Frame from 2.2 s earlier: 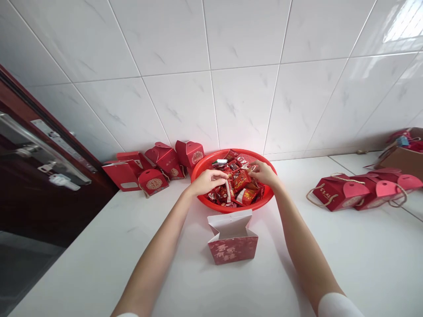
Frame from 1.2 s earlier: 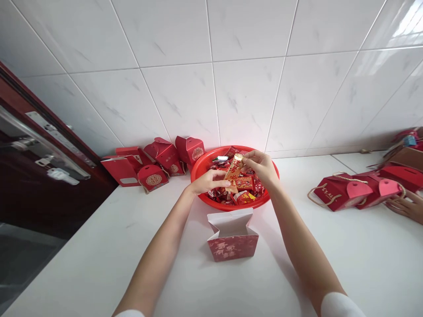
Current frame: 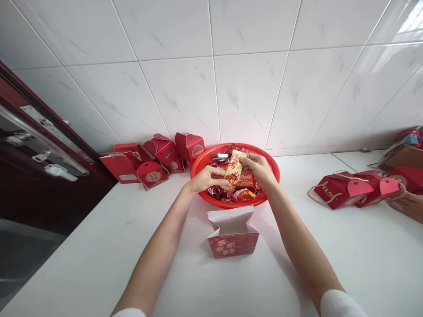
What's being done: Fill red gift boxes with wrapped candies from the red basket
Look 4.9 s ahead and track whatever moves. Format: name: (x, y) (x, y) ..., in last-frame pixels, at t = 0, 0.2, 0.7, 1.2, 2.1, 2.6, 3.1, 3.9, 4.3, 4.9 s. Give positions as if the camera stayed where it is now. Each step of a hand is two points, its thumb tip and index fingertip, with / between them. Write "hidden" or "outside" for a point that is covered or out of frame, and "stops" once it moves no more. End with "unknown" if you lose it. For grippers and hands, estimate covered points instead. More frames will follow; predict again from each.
gold snack packet with red print: (235, 167) (234, 167) (235, 167) (238, 166) (260, 165) (257, 168) stops
left hand: (231, 184)/(234, 180) (231, 183)/(233, 181) (231, 185)/(235, 176) (231, 184)/(236, 173) (233, 183)/(234, 174) (231, 167)/(234, 164) (227, 171)/(224, 176) (223, 166)/(229, 164) (218, 171)/(228, 170) (221, 187)/(228, 188)
right hand: (236, 156)/(241, 164) (235, 159)/(241, 166) (239, 155)/(243, 163) (245, 152)/(246, 159) (255, 151)/(259, 154) (250, 153)/(248, 156) (250, 151)/(250, 158) (250, 152)/(251, 158) (249, 152)/(250, 157) (252, 149)/(250, 156)

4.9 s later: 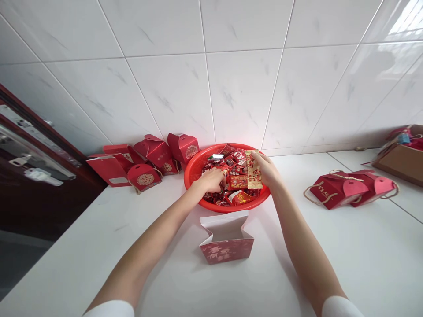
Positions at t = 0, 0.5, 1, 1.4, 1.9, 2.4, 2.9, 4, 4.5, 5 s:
dark candy with red wrapper ends: hidden hidden hidden hidden (233, 168) (233, 166) (232, 166) (231, 165) (232, 163) (238, 160)
left hand: (217, 189)/(224, 190) (226, 172)/(225, 175) (223, 187)/(227, 188) (226, 190)/(224, 189) (227, 173)/(230, 167) (232, 168)/(232, 162) (233, 167)/(233, 166) (236, 174)/(233, 173) (236, 172)/(234, 169) (231, 183)/(232, 182)
right hand: (248, 150)/(246, 157) (245, 152)/(246, 158) (244, 157)/(246, 160) (243, 159)/(245, 160) (235, 161)/(238, 159) (235, 163)/(238, 156) (234, 162)/(237, 157) (234, 162)/(238, 158) (234, 161)/(237, 157) (238, 157)/(242, 154)

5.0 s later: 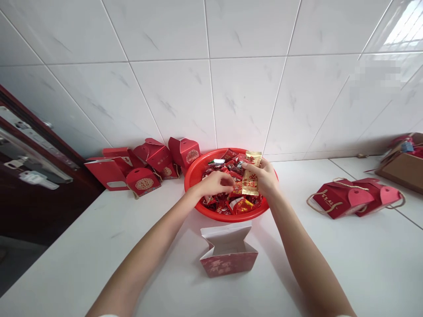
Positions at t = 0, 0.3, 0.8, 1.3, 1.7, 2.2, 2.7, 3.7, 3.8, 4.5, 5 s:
dark candy with red wrapper ends: (241, 166) (246, 164) (250, 166) (242, 172) (240, 171) (243, 170) (244, 171) hidden hidden hidden hidden
left hand: (232, 190)/(234, 188) (229, 197)/(229, 194) (228, 180)/(229, 175) (224, 172)/(225, 160) (221, 177)/(228, 174) (228, 190)/(232, 195) (224, 203)/(228, 201) (230, 211)/(225, 209) (228, 210)/(224, 208) (226, 211)/(221, 204) (242, 161)/(231, 172)
right hand: (241, 163)/(244, 160) (247, 160)/(251, 158) (249, 161)/(253, 159) (240, 165)/(240, 163) (239, 166)/(239, 163) (242, 165)/(242, 163) (244, 164)/(244, 162) (243, 165)/(244, 163) (244, 165)/(244, 163) (244, 165)/(245, 163) (241, 163)/(241, 161)

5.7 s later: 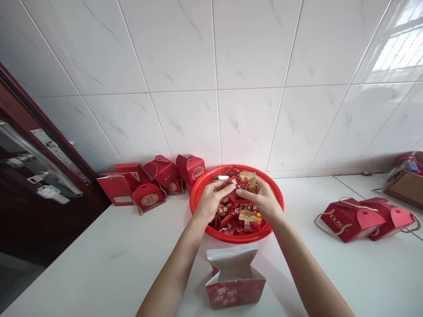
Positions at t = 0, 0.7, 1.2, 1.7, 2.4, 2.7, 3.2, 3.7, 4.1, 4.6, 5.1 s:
gold snack packet with red print: (248, 196) (247, 196) (246, 198) (245, 200) (248, 199) (254, 194) (254, 194) (254, 192) (254, 192) (255, 192) (258, 190)
red candy with white picture: (237, 184) (235, 187) (234, 185) (235, 186) (236, 185) (243, 180) (246, 179) (245, 179) (245, 179) (247, 178) (251, 176)
left hand: (239, 186)/(238, 186) (231, 187)/(228, 184) (238, 188)/(232, 187) (233, 186)/(229, 183) (230, 183)/(227, 182) (218, 184)/(215, 182) (223, 204)/(218, 198) (228, 206)/(224, 207) (230, 206)/(217, 204) (231, 207)/(229, 205) (238, 194)/(233, 193)
right hand: (235, 188)/(238, 180) (237, 190)/(238, 179) (234, 191)/(235, 182) (235, 189)/(232, 183) (237, 188)/(236, 182) (243, 182)/(242, 178) (244, 180)/(244, 178) (245, 179)/(245, 176) (245, 179)/(245, 177) (247, 178)/(246, 175) (251, 175)/(250, 173)

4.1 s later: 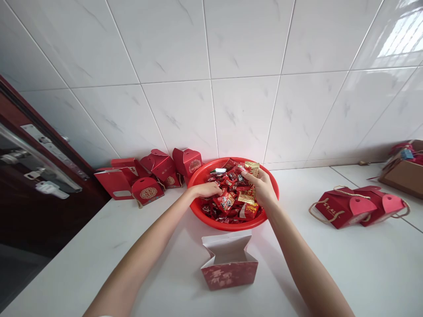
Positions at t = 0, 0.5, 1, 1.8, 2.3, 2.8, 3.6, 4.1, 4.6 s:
gold snack packet with red print: (249, 183) (250, 183) (253, 181) (247, 189) (228, 208) (231, 211) (235, 259) hidden hidden
dark candy with red wrapper ends: hidden hidden hidden (235, 187) (215, 212) (200, 237) outside outside outside
red candy with white picture: (241, 170) (242, 169) (246, 167) (237, 170) (215, 192) (207, 207) outside outside (221, 312)
red candy with yellow print: hidden hidden (224, 178) (211, 194) (196, 202) (183, 214) hidden hidden (199, 296)
open red floral gift box: (229, 262) (229, 262) (229, 262) (229, 262) (229, 262) (229, 262) (235, 272) (232, 282) hidden
left hand: (227, 198)/(214, 195) (228, 198)/(227, 197) (234, 185)/(229, 185) (214, 189)/(214, 185) (217, 196)/(217, 194) (208, 216)/(208, 210) outside outside (217, 316)/(220, 316)
right hand: (241, 170)/(241, 168) (242, 169)/(242, 167) (246, 166)/(245, 164) (238, 174)/(235, 167) (217, 195)/(214, 188) (228, 196)/(215, 200) (234, 245)/(229, 260) (226, 277)/(230, 287) unknown

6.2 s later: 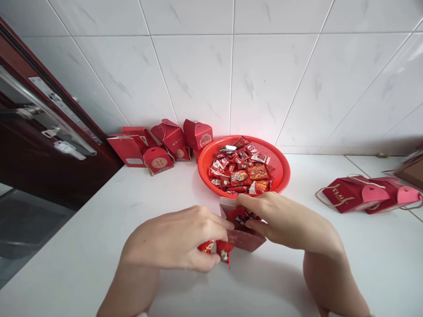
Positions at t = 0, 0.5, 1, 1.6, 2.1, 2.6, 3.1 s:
red candy with white picture: (225, 252) (228, 251) (231, 250) (241, 200) (237, 217) (246, 239) hidden
red candy with yellow print: (207, 247) (207, 245) (208, 243) (209, 200) (209, 211) (210, 222) (210, 233)
open red floral gift box: (242, 229) (238, 230) (233, 231) (233, 231) (233, 231) (239, 247) (234, 232)

